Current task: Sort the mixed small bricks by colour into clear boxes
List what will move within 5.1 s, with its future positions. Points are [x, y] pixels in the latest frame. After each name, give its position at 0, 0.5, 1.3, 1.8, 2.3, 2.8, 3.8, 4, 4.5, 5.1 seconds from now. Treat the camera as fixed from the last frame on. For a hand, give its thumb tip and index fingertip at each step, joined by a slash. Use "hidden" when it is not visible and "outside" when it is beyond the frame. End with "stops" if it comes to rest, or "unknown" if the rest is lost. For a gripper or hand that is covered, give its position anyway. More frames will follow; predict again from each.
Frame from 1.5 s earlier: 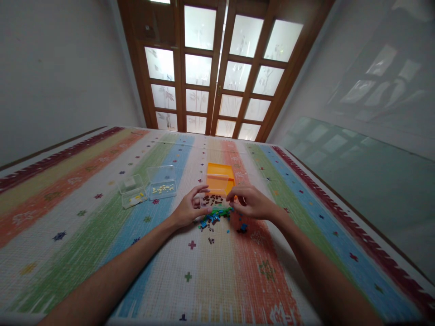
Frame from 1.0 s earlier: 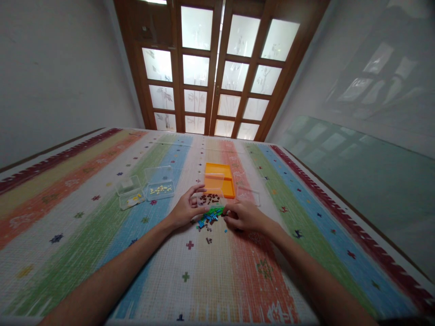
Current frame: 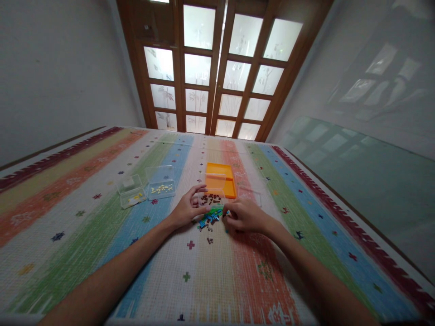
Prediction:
small brown brick: [224, 216] [222, 216] [221, 198] [217, 197] hidden hidden hidden hidden hidden hidden
small brown brick: hidden hidden hidden hidden [230, 213] [230, 213] [221, 197] hidden hidden hidden
right hand: [229, 218]/[224, 218] [226, 222]/[222, 223] [224, 200]/[221, 201] [223, 199]/[220, 201] [237, 217]/[234, 216] [233, 216]/[230, 218] [223, 199]/[222, 202] [225, 198]/[226, 201] [249, 229]/[242, 231] [251, 236]/[250, 237]

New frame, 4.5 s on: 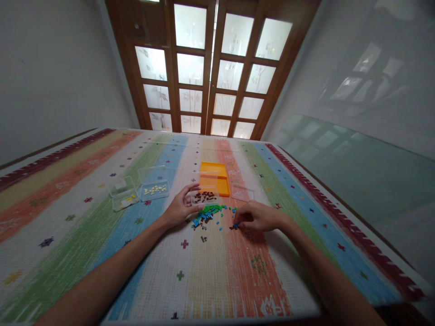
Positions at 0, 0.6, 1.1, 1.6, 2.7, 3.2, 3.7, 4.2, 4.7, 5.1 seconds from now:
right hand: [243, 226]/[236, 228] [245, 233]/[244, 234] [237, 233]/[235, 232] [235, 233]/[232, 233] [231, 232]/[226, 230] [233, 231]/[229, 233] [237, 231]/[233, 229] stops

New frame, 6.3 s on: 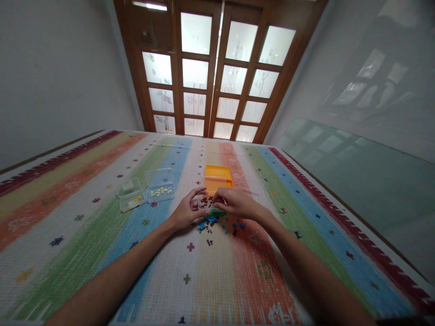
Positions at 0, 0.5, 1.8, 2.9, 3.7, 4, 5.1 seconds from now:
right hand: [216, 205]/[215, 205] [211, 203]/[210, 206] [214, 202]/[210, 204] [212, 205]/[209, 207] [219, 203]/[213, 204] [219, 202]/[211, 200] [238, 238]/[234, 235]

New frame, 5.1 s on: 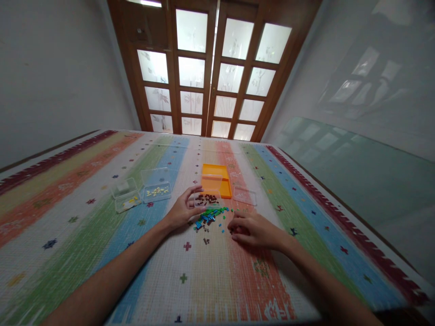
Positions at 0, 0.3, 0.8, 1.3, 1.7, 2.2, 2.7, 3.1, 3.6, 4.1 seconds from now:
small brown brick: [231, 232] [231, 232] [226, 213] [209, 202] hidden hidden hidden hidden hidden hidden
right hand: [234, 236]/[230, 234] [234, 235]/[231, 237] [228, 217]/[225, 218] [214, 202]/[209, 208] [214, 201]/[207, 203] [213, 202]/[205, 200] [217, 201]/[208, 198] [219, 199]/[210, 195] [220, 203]/[206, 200] [221, 218]/[215, 219]

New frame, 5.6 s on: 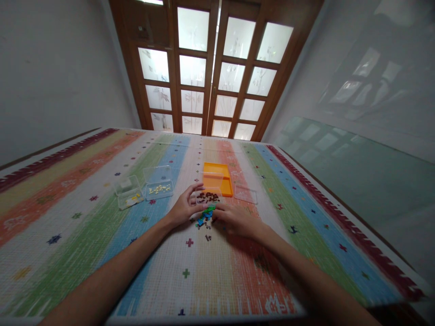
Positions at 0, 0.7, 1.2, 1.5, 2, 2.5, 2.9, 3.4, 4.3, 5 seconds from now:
small brown brick: [213, 218] [201, 199] hidden hidden hidden hidden hidden hidden hidden hidden
small brown brick: hidden hidden hidden hidden hidden hidden hidden hidden [218, 213] [209, 191]
right hand: [221, 222]/[208, 221] [206, 203]/[202, 201] [206, 198]/[199, 194] [211, 199]/[206, 197] [209, 200]/[204, 196] [209, 201]/[202, 195] [211, 201]/[204, 199] [216, 203]/[211, 202] [219, 216]/[218, 217] [209, 195]/[210, 195]

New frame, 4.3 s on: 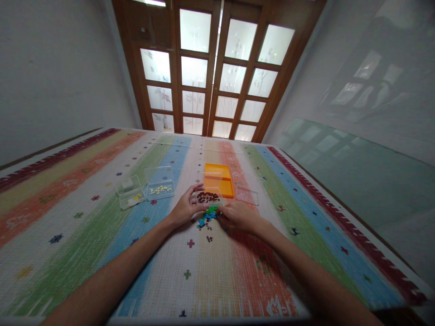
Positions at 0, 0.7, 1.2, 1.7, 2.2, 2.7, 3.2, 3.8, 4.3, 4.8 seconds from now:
small brown brick: [219, 214] [210, 192] [210, 194] hidden hidden hidden hidden hidden hidden hidden
right hand: [220, 217]/[219, 218] [210, 196]/[211, 196] [211, 196]/[214, 198] [220, 211]/[215, 210] [215, 197]/[211, 197] [215, 198]/[211, 199] [216, 225]/[210, 226] [215, 221]/[212, 217] [213, 220]/[213, 218] [215, 221]/[212, 222]

